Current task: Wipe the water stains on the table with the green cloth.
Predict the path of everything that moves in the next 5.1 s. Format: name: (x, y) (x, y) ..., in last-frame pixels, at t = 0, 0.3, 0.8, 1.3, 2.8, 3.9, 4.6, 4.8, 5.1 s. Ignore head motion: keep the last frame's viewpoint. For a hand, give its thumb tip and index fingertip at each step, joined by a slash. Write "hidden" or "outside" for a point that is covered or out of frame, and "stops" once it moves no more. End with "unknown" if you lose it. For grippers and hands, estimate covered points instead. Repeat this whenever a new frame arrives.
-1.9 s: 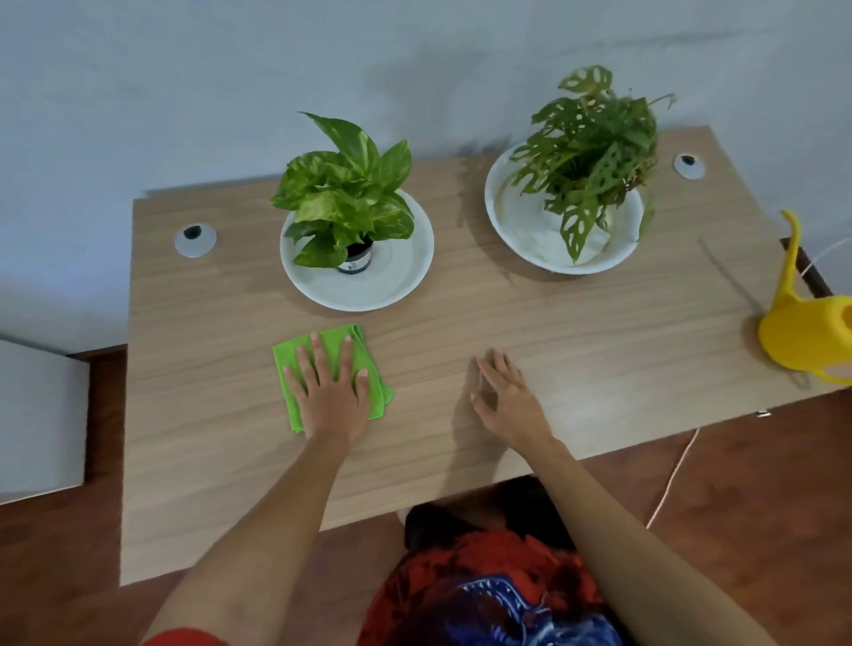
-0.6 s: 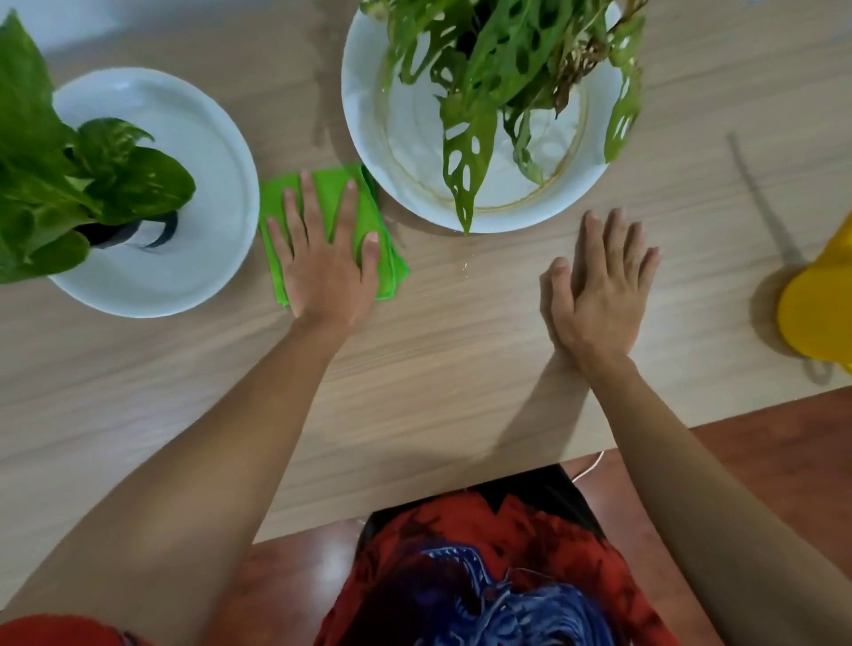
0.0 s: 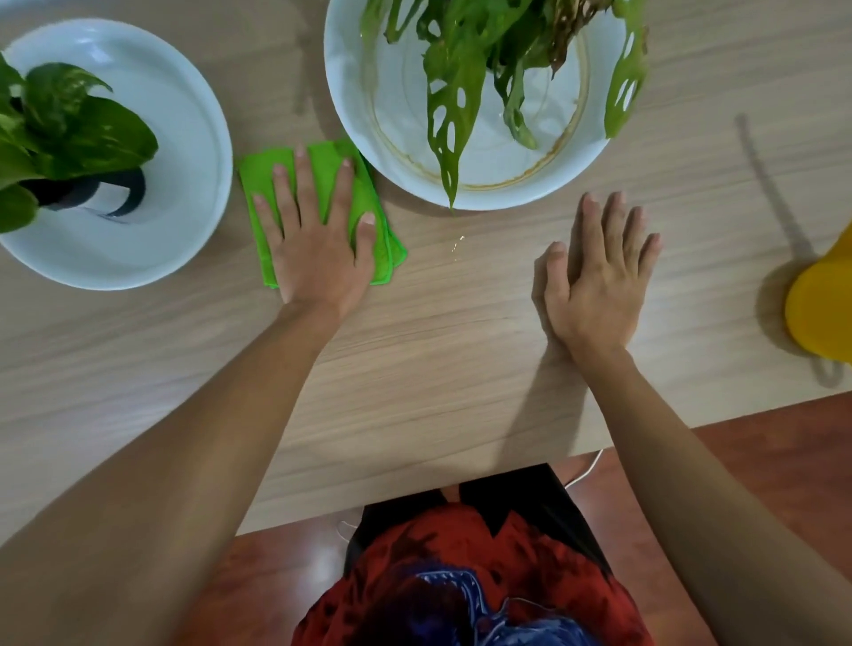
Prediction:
green cloth: (317, 216) (343, 241) (373, 258) (395, 266) (534, 266) (664, 72) (583, 238) (549, 260) (471, 277)
left hand: (363, 215)/(338, 162) (389, 240)/(363, 189) (419, 256)/(393, 206) (440, 265)/(415, 216) (583, 272)/(568, 216) (721, 82)/(712, 23) (632, 254)/(628, 197) (596, 275)/(589, 218) (519, 286)/(505, 233)
right hand: (566, 244)/(602, 197) (572, 254)/(606, 205) (635, 250)/(673, 204) (637, 250)/(676, 204) (706, 220)/(713, 186) (756, 174)/(782, 133) (711, 214)/(739, 177) (697, 228)/(723, 196) (621, 254)/(645, 221)

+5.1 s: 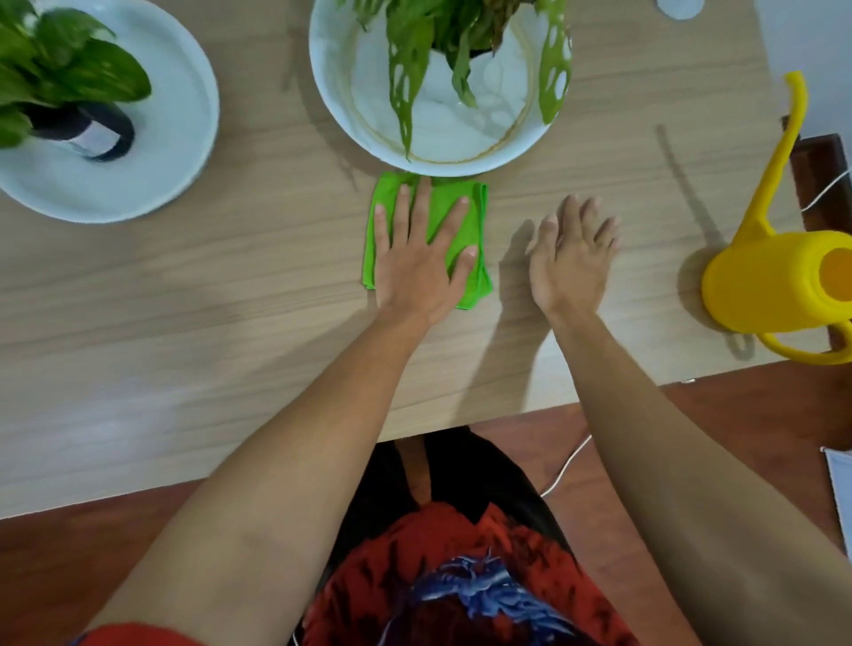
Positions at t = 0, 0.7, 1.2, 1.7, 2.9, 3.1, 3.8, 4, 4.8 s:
green cloth: (425, 240) (232, 269) (238, 265) (399, 274) (557, 270) (601, 267) (474, 266) (352, 286) (295, 302)
left hand: (467, 248)/(456, 202) (262, 260)/(249, 219) (128, 298)/(120, 273) (297, 259)/(267, 218) (388, 246)/(355, 199) (389, 247)/(357, 200) (250, 298)/(209, 258) (168, 325)/(125, 289) (344, 291)/(321, 242)
right hand: (556, 223)/(578, 199) (316, 269)/(342, 234) (183, 267)/(192, 212) (352, 267)/(370, 216) (512, 255)/(545, 213) (558, 251)/(593, 211) (425, 253)/(455, 209) (294, 287)/(312, 231) (365, 271)/(373, 229)

